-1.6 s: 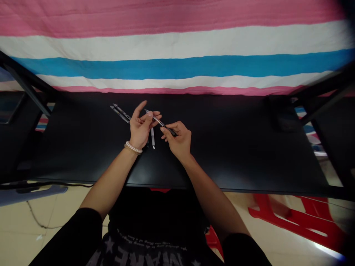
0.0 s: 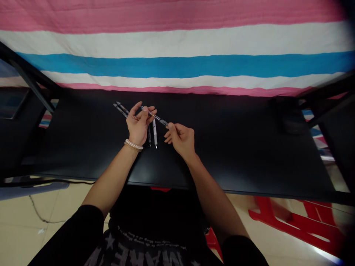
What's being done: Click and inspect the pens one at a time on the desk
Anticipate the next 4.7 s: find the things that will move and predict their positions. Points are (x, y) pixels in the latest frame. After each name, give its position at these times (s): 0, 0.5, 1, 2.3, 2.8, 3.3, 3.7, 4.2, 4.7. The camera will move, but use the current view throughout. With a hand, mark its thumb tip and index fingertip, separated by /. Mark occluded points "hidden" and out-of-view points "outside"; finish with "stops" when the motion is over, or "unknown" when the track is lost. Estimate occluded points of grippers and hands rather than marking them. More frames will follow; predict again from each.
dark gel pen with grey grip: (157, 117) (155, 122) (112, 119) (123, 115) stops
white pen: (155, 132) (155, 132) (155, 132) (166, 121) (154, 117) (159, 116) (157, 115) (155, 115) (145, 110)
left hand: (147, 106)/(142, 101) (139, 99)/(147, 109) (86, 99)/(101, 112) (108, 100)/(109, 105) (151, 108)/(150, 109) (154, 107)/(151, 111) (151, 106)/(148, 111) (148, 105)/(146, 110) (135, 102)/(135, 107)
right hand: (166, 124)/(165, 127) (162, 126)/(160, 138) (157, 132)/(158, 135) (165, 129)/(166, 127) (164, 127)/(163, 126) (170, 122)/(169, 118) (169, 123)/(166, 121) (168, 125)/(164, 122) (174, 122)/(169, 120)

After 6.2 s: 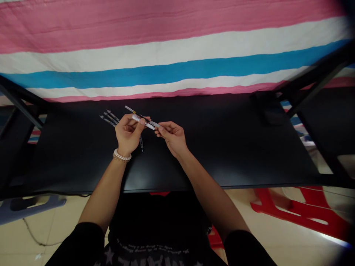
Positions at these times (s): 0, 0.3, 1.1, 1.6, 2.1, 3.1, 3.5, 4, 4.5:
white pen: (147, 124) (147, 124) (147, 124) (148, 124) (147, 121) (141, 121) (142, 122) (140, 121) (143, 122)
left hand: (147, 120)/(140, 119) (147, 118)/(141, 118) (145, 118)/(134, 104) (144, 117)/(135, 106) (141, 117)/(142, 116) (133, 112)/(132, 113) (135, 113)/(125, 107) (129, 111)/(120, 107) (136, 114)/(130, 107)

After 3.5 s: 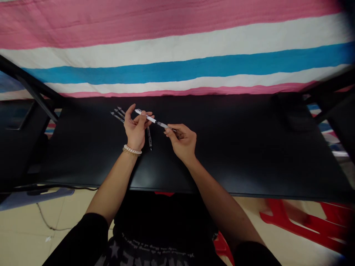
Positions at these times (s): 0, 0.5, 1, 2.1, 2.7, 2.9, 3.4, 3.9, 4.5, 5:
white pen: (153, 120) (150, 119) (154, 120) (156, 121) (151, 119) (150, 120) (154, 121) (155, 121) (148, 119) (143, 118)
left hand: (146, 110)/(136, 104) (140, 109)/(131, 105) (148, 111)/(141, 104) (150, 112)/(142, 105) (143, 109)/(141, 113) (141, 108)/(139, 112) (148, 110)/(145, 113) (148, 110)/(143, 111) (138, 108)/(134, 108) (130, 108)/(126, 106)

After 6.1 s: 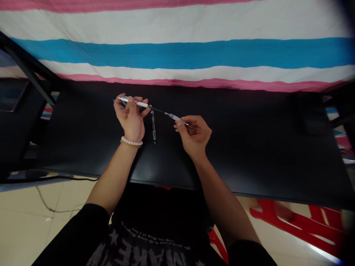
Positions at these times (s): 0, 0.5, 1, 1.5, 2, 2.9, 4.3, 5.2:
white pen: (145, 105) (155, 110) (163, 113) (165, 113) (162, 113) (160, 112) (116, 108) (116, 108)
dark gel pen with grey grip: (154, 127) (154, 127) (154, 127) (154, 127) (154, 127) (154, 127) (162, 118) (161, 117)
left hand: (130, 93)/(123, 90) (144, 97)/(135, 92) (156, 100)/(149, 99) (158, 102)/(156, 107) (157, 101)/(154, 106) (157, 101)/(155, 105) (138, 100)/(136, 98) (153, 104)/(154, 107)
right hand: (177, 121)/(181, 119) (173, 122)/(177, 121) (173, 123)/(176, 121) (177, 122)/(176, 121) (170, 124)/(175, 114) (173, 122)/(170, 129) (167, 125)/(165, 122) (174, 119)/(171, 118)

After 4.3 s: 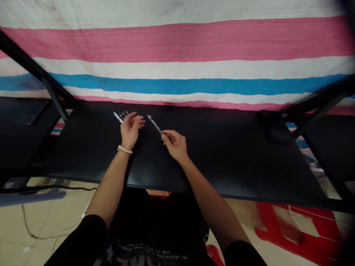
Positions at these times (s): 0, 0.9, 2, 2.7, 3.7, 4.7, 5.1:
dark gel pen with grey grip: (157, 127) (156, 126) (155, 126) (155, 127) (113, 130) hidden hidden
left hand: (139, 115)/(137, 114) (150, 118)/(151, 121) (149, 118)/(151, 119) (151, 118)/(152, 120) (98, 115)/(98, 119) (160, 120)/(157, 116) (167, 116)/(166, 112)
right hand: (161, 134)/(161, 132) (167, 130)/(165, 129) (164, 132)/(165, 131) (166, 131)/(163, 139) (164, 133)/(163, 137) (155, 145)/(157, 135) (159, 138)/(160, 127)

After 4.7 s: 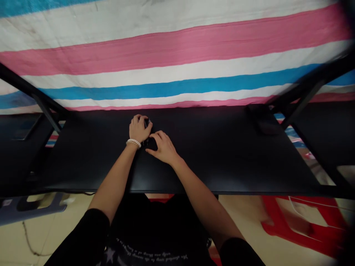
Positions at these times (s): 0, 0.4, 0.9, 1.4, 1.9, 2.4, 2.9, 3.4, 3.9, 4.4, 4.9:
dark gel pen with grey grip: hidden hidden hidden (154, 123) (157, 121) (162, 120) (147, 126) (145, 126) (144, 125) (146, 125) (146, 127)
left hand: (150, 124)/(148, 120) (157, 119)/(156, 115) (152, 121)/(152, 114) (153, 140)/(153, 127) (154, 135)/(154, 125) (151, 128)/(150, 123) (143, 121)/(143, 124) (141, 121)/(141, 124) (137, 121)/(137, 121) (141, 122)/(140, 118) (142, 122)/(138, 120)
right hand: (147, 149)/(148, 138) (150, 141)/(150, 130) (152, 140)/(151, 129) (154, 137)/(149, 130) (159, 133)/(154, 129) (165, 126)/(164, 123) (155, 129)/(151, 130) (153, 131)/(154, 126) (157, 128)/(158, 126) (155, 129)/(156, 128) (153, 131)/(154, 128)

